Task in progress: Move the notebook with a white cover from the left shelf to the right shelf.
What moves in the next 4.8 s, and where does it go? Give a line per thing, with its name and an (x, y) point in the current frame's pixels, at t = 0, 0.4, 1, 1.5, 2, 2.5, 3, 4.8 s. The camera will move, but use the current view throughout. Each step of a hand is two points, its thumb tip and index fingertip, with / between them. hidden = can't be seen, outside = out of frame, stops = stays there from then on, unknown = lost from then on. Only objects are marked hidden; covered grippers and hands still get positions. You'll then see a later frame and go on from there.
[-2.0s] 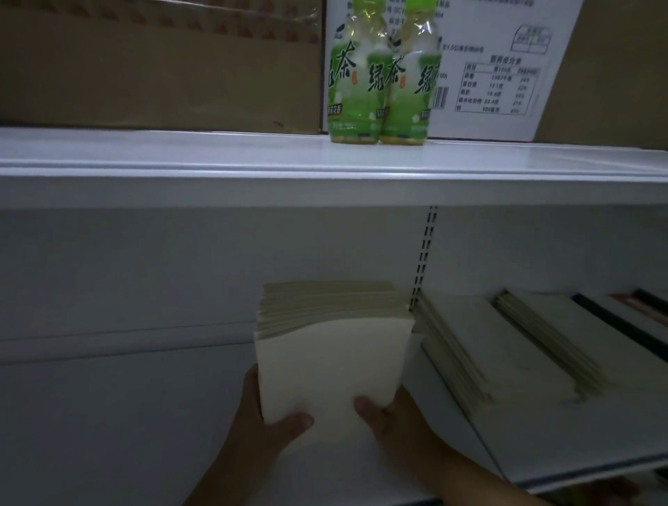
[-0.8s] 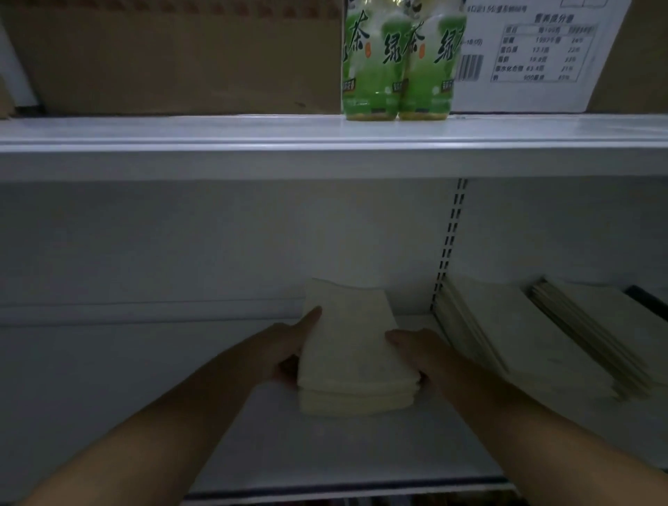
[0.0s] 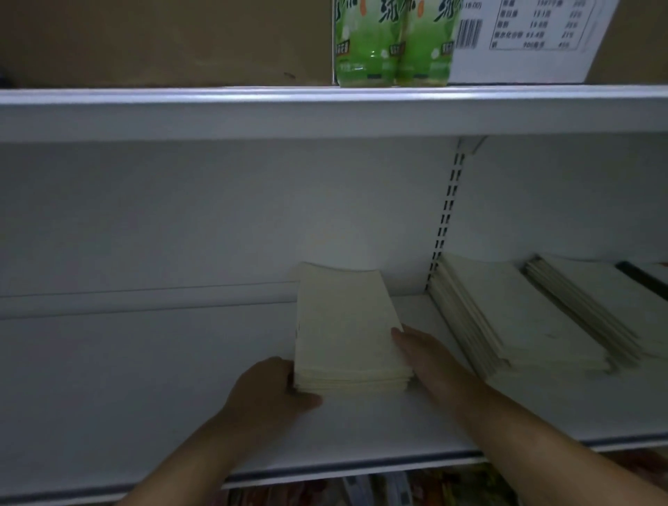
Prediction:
stack of cream-white notebooks with ink marks: (514, 316) (514, 316) (514, 317) (514, 316) (520, 316) (513, 315) (530, 313) (479, 318)
left hand: (320, 389)/(312, 391) (267, 383)/(267, 332) (515, 314)/(508, 328) (536, 290)/(500, 314) (544, 342)/(501, 318) (515, 372)/(466, 309) (573, 331)/(485, 293) (525, 337)/(453, 281)
right hand: (392, 331)/(381, 328) (402, 335)/(408, 308) (522, 315)/(526, 301) (531, 313)/(528, 301) (539, 300)/(544, 276) (551, 322)/(539, 299) (557, 351)/(523, 306) (514, 309)/(506, 329)

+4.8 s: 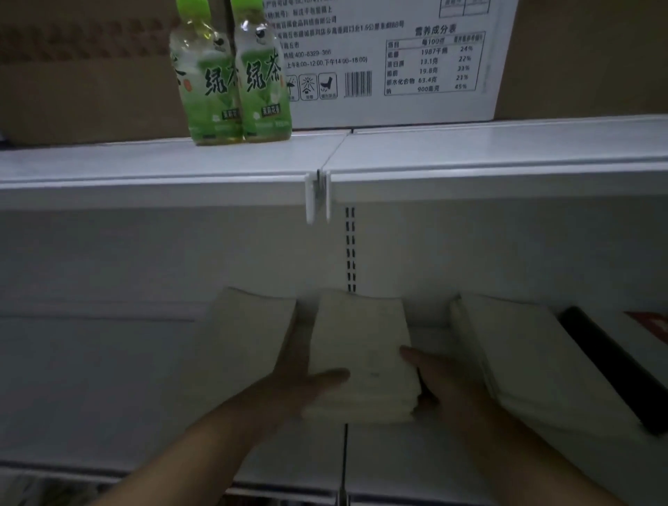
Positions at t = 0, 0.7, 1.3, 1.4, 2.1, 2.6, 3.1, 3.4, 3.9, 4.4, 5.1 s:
stack of cream-white notebooks: (534, 363) (534, 363) (534, 363) (534, 363) (534, 363) (534, 363) (533, 368) (538, 363) (565, 375) (549, 369) (547, 355)
left hand: (356, 378)/(326, 315) (308, 413)/(320, 372) (334, 379)/(316, 346) (317, 363)/(315, 346) (319, 379)/(303, 340) (508, 390)/(484, 348) (511, 335)/(507, 335) (531, 328)/(528, 322) (592, 413)/(512, 339) (552, 403)/(457, 342) (558, 405)/(483, 344)
right hand: (396, 349)/(392, 369) (389, 430)/(394, 352) (396, 388)/(404, 354) (399, 386)/(402, 349) (393, 405)/(410, 352) (580, 337)/(588, 338) (563, 364)/(555, 357) (568, 364)/(561, 354) (586, 350)/(572, 330) unknown

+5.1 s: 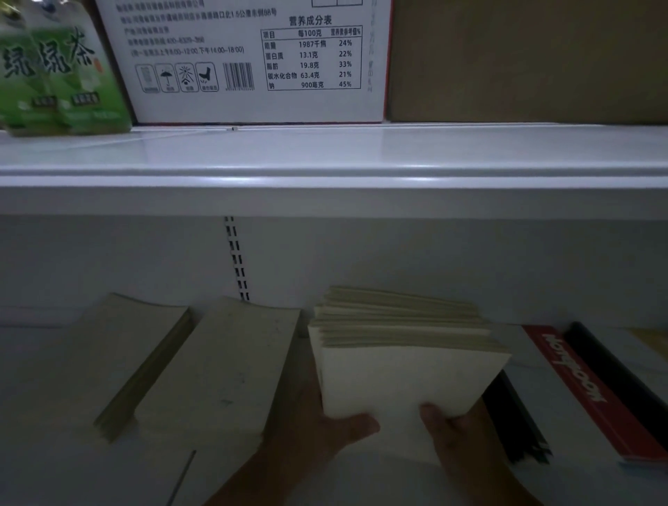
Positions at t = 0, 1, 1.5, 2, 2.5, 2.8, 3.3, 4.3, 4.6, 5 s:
stack of cream-white notebooks: (402, 376) (376, 383) (378, 381) (382, 385) (381, 383) (383, 381) (377, 384) (378, 379) stops
left hand: (390, 435)/(343, 363) (356, 332)/(344, 348) (349, 466)/(319, 362) (315, 442)/(344, 389) (325, 436)/(343, 390) (328, 437)/(350, 398) (334, 367)/(353, 382) (334, 326)/(325, 333) (337, 326)/(348, 343) (326, 348)/(350, 366)
right hand: (414, 413)/(426, 370) (402, 355)/(400, 371) (400, 357)/(401, 362) (409, 496)/(417, 375) (406, 477)/(417, 368) (405, 463)/(412, 370) (431, 392)/(412, 390) (420, 358)/(406, 359) (422, 361)/(403, 373) (421, 363)/(404, 371)

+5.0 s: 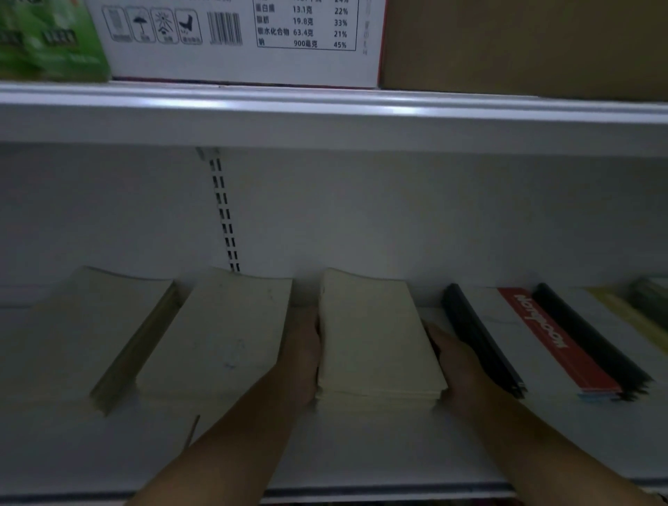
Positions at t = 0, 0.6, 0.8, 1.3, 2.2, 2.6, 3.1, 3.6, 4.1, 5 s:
stack of white notebooks with red stripe: (524, 342) (524, 342) (524, 342) (524, 342) (510, 341) (513, 337) (537, 321) (530, 339) (537, 328) (495, 343)
left hand: (324, 313)/(348, 329) (321, 322)/(348, 335) (319, 327)/(331, 334) (328, 341)/(327, 327) (506, 348)/(499, 347) (543, 335)/(526, 346) (555, 352)/(512, 302) (510, 385)/(483, 334) (531, 384)/(515, 345) (483, 404)/(461, 328)
right hand: (414, 322)/(399, 330) (414, 326)/(392, 325) (415, 325)/(393, 321) (409, 325)/(390, 324) (540, 343)/(537, 303) (539, 340)/(544, 306) (568, 319)/(568, 307) (576, 336)/(580, 316) (606, 316)/(560, 311) (524, 323)/(521, 342)

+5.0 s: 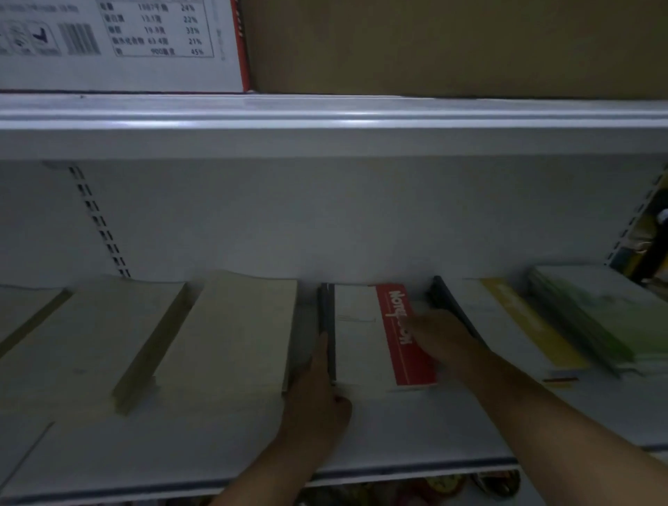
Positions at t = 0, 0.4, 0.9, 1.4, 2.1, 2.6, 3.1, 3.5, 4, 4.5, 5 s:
stack of white notebooks with yellow stripe: (506, 329) (506, 329) (506, 329) (506, 329) (506, 329) (506, 329) (493, 328) (482, 326) (502, 317) (499, 333) (483, 321)
left hand: (342, 396)/(328, 323) (335, 394)/(338, 337) (350, 337)/(350, 338) (339, 306)/(346, 317) (339, 398)/(341, 298) (334, 392)/(353, 304) (514, 361)/(500, 336) (514, 320)/(505, 327) (538, 341)/(503, 302) (519, 366)/(491, 323) (484, 359)/(481, 344)
right hand: (399, 316)/(401, 334) (403, 319)/(389, 321) (403, 326)/(390, 326) (400, 329)/(384, 322) (410, 398)/(391, 330) (411, 398)/(392, 318) (527, 340)/(522, 320) (517, 341)/(521, 323) (571, 298)/(568, 293) (539, 346)/(546, 338) (531, 318)/(532, 319)

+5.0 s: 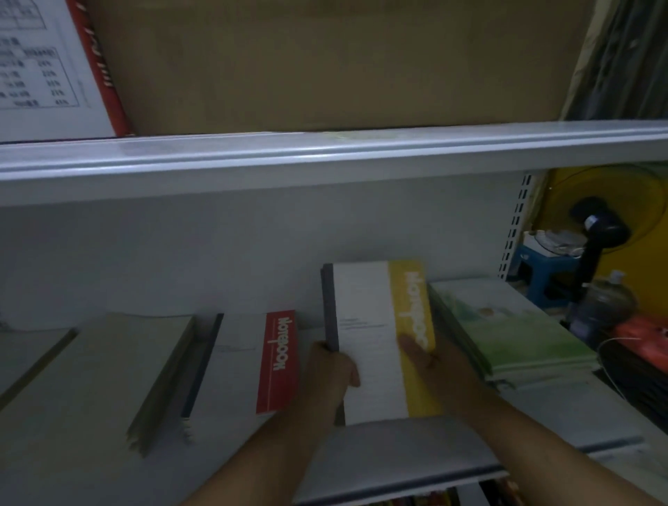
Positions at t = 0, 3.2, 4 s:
stack of white notebooks with red stripe: (243, 370) (275, 366) (273, 367)
stack of white notebooks with yellow stripe: (381, 342) (369, 353) (370, 353)
left hand: (355, 384)/(352, 368) (237, 348)/(246, 345) (237, 345)/(256, 357)
right hand: (397, 337)/(398, 338) (397, 345)/(388, 344) (400, 361)/(390, 340)

